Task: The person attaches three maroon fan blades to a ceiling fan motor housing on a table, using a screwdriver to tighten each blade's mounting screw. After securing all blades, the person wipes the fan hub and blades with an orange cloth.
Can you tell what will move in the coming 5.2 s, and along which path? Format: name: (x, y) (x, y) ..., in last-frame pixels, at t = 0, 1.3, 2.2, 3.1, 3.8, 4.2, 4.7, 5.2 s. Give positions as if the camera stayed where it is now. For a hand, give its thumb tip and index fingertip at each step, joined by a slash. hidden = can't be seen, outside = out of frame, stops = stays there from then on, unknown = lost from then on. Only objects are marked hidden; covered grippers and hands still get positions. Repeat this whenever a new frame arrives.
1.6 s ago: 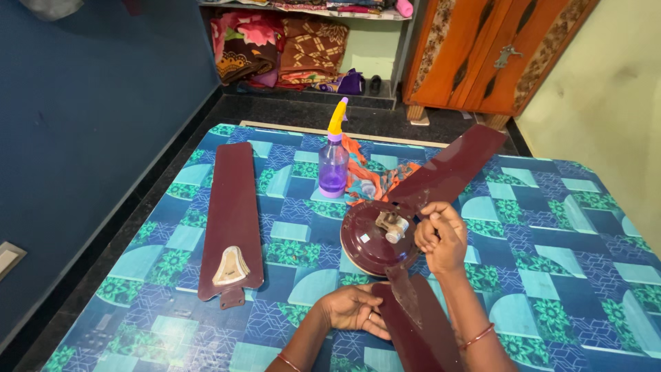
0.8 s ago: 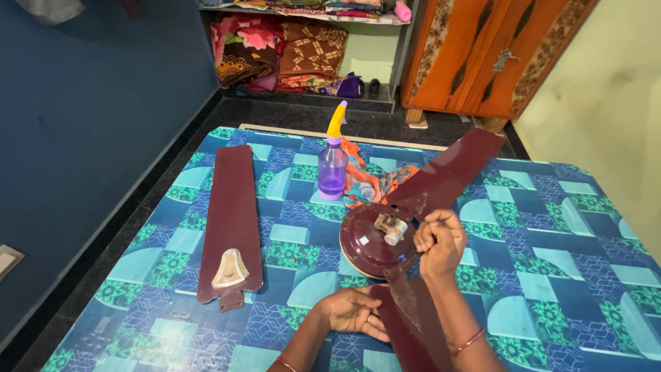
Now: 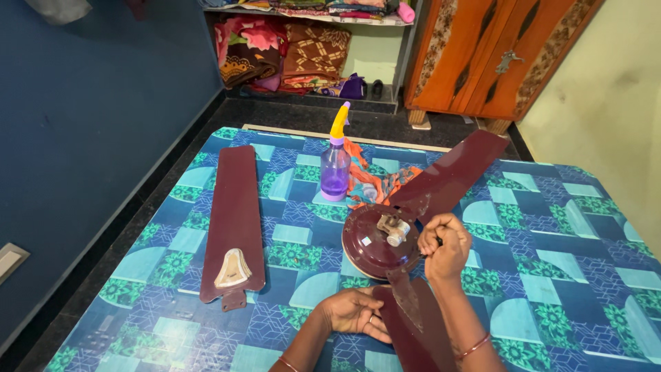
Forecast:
green-handled screwdriver: (432, 246) (422, 245) (426, 256) (420, 261) (417, 269) (432, 269) (460, 255) (437, 239)
left hand: (381, 302)/(400, 292) (378, 304)/(397, 293) (382, 304)/(401, 295) (380, 305)/(399, 295) (381, 309)/(400, 293) (390, 307)/(405, 291) (427, 305)/(434, 285) (376, 292)/(380, 302)
right hand: (440, 229)/(432, 228) (433, 234)/(431, 250) (439, 238)/(429, 246) (444, 275)/(432, 263) (426, 276)/(428, 272) (433, 278)/(435, 273) (462, 260)/(461, 250) (409, 260)/(417, 237)

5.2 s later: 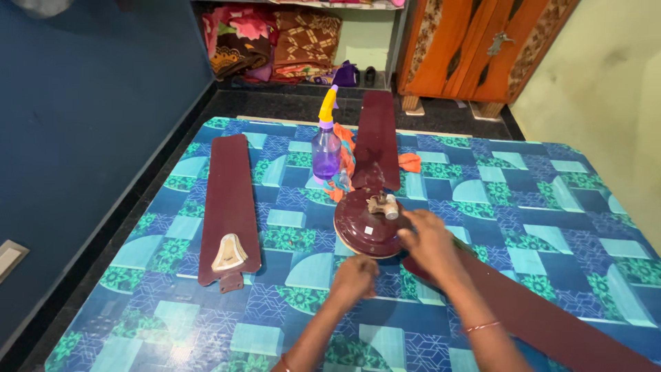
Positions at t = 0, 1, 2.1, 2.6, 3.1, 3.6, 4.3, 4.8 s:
purple spray bottle with yellow nozzle: (326, 150) (326, 150) (326, 150) (325, 145) (318, 134) (379, 76) (442, 89) (480, 161)
orange patterned cloth: (345, 165) (345, 165) (345, 165) (340, 137) (332, 151) (415, 122) (536, 122) (524, 189)
left hand: (371, 264)/(375, 273) (348, 238)/(338, 219) (334, 183)/(321, 170) (339, 175)/(308, 159) (326, 166)/(300, 151) (400, 126)/(378, 106) (458, 140)/(428, 119) (487, 197)/(459, 172)
right hand: (400, 232)/(408, 210) (388, 229)/(386, 199) (366, 218)/(396, 190) (369, 217)/(386, 186) (370, 222)/(382, 186) (384, 180)/(408, 147) (533, 124)/(545, 113) (519, 199)/(526, 181)

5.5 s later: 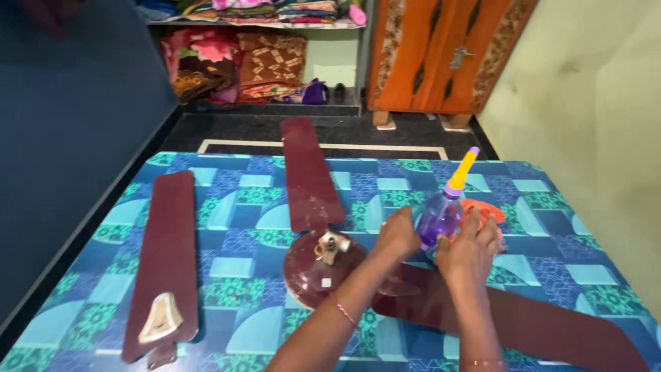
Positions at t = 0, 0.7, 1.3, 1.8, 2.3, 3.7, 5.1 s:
maroon ceiling fan motor with two blades: (324, 269) (320, 270) (311, 280) (305, 287) (305, 287) (305, 287) (318, 274)
maroon fan blade with white trim: (166, 263) (166, 263) (166, 263) (168, 261) (180, 257) (481, 310) (418, 330)
purple spray bottle with yellow nozzle: (442, 214) (365, 267) stops
orange patterned cloth: (481, 221) (431, 263) stops
left hand: (415, 237)/(409, 216) (297, 249)/(292, 243) (283, 269)/(277, 259) (154, 294)/(133, 284) (152, 297)/(134, 291) (338, 310)/(342, 293) (291, 254)/(287, 254)
right hand: (440, 243)/(477, 212) (320, 268)/(337, 230) (312, 278)/(329, 230) (209, 317)/(209, 285) (204, 320)/(201, 284) (338, 340)/(350, 309) (356, 340)/(368, 279)

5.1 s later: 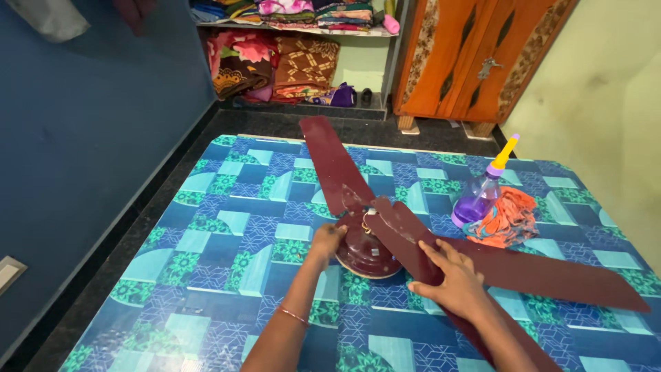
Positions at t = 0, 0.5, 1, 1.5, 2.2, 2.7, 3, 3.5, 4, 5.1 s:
maroon ceiling fan motor with two blades: (369, 243) (373, 242) (372, 247) (374, 255) stops
maroon fan blade with white trim: (463, 292) (444, 281) (440, 279) (439, 279) (441, 278) (442, 278) (448, 280) (447, 281) (448, 280) (477, 298)
left hand: (345, 224)/(338, 226) (345, 233)/(343, 228) (343, 242)/(338, 234) (347, 256)/(346, 254) (350, 261)/(346, 260) (354, 265)/(356, 263) (355, 269)/(355, 267) (358, 271)/(361, 267) (361, 273)/(362, 268) (366, 275)/(370, 272)
right hand: (412, 291)/(422, 242) (410, 280)/(426, 238) (409, 280)/(423, 241) (405, 276)/(418, 236) (405, 276)/(417, 236) (406, 276)/(417, 235) (410, 281)/(421, 237) (409, 281)/(420, 238) (407, 277)/(418, 235) (440, 312)/(444, 261)

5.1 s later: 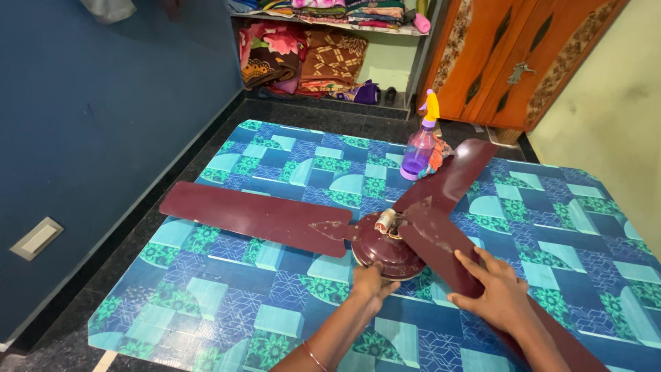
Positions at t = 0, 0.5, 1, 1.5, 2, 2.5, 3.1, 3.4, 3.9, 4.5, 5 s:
maroon ceiling fan motor with two blades: (386, 244) (385, 237) (388, 229) stops
maroon fan blade with white trim: (489, 292) (487, 295) (497, 300) (486, 305) (475, 302) (490, 318) stops
small metal screw: hidden hidden hidden hidden hidden hidden hidden (344, 259) (409, 250) stops
left hand: (380, 262)/(384, 260) (376, 254)/(376, 251) (379, 244)/(380, 242) (384, 249)/(385, 251) (382, 273)/(379, 264) (308, 245)/(305, 230) (319, 248)/(316, 245) (342, 253)/(338, 248) (405, 255)/(406, 249) (414, 252)/(416, 247) (412, 250)/(411, 243)
right hand: (451, 302)/(459, 254) (447, 304)/(454, 258) (453, 309)/(461, 263) (449, 325)/(456, 268) (429, 300)/(444, 248) (332, 255)/(323, 241) (338, 262)/(336, 261) (352, 270)/(348, 265) (418, 250)/(414, 243) stops

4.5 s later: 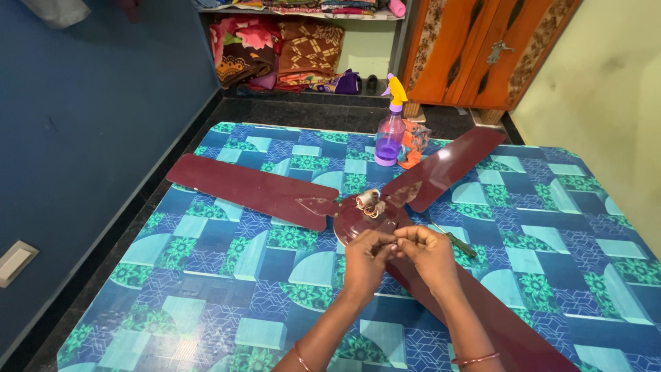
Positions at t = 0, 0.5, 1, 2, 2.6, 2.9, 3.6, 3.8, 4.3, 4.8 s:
maroon fan blade with white trim: (477, 309) (477, 309) (477, 309) (477, 309) (464, 321) (458, 320) (454, 318) (448, 314) (438, 284) (405, 218)
small metal screw: (396, 242) (392, 242) (393, 243) (410, 223) (412, 230) (416, 237) (421, 234) hidden hidden hidden
left hand: (394, 247)/(395, 241) (392, 245)/(390, 238) (391, 244)/(392, 242) (385, 267)/(375, 266) (416, 285)/(431, 298) (417, 288)/(428, 301) (414, 286)/(424, 296) (410, 282)/(421, 294) (392, 254)/(404, 262) (378, 220)/(392, 228)
right hand: (401, 242)/(396, 234) (399, 243)/(395, 236) (400, 241)/(395, 237) (417, 223)/(415, 221) (419, 232)/(415, 231) (424, 237)/(419, 236) (424, 236)/(423, 229) (419, 234)/(419, 219) (419, 189)/(422, 174) (388, 147)/(412, 122)

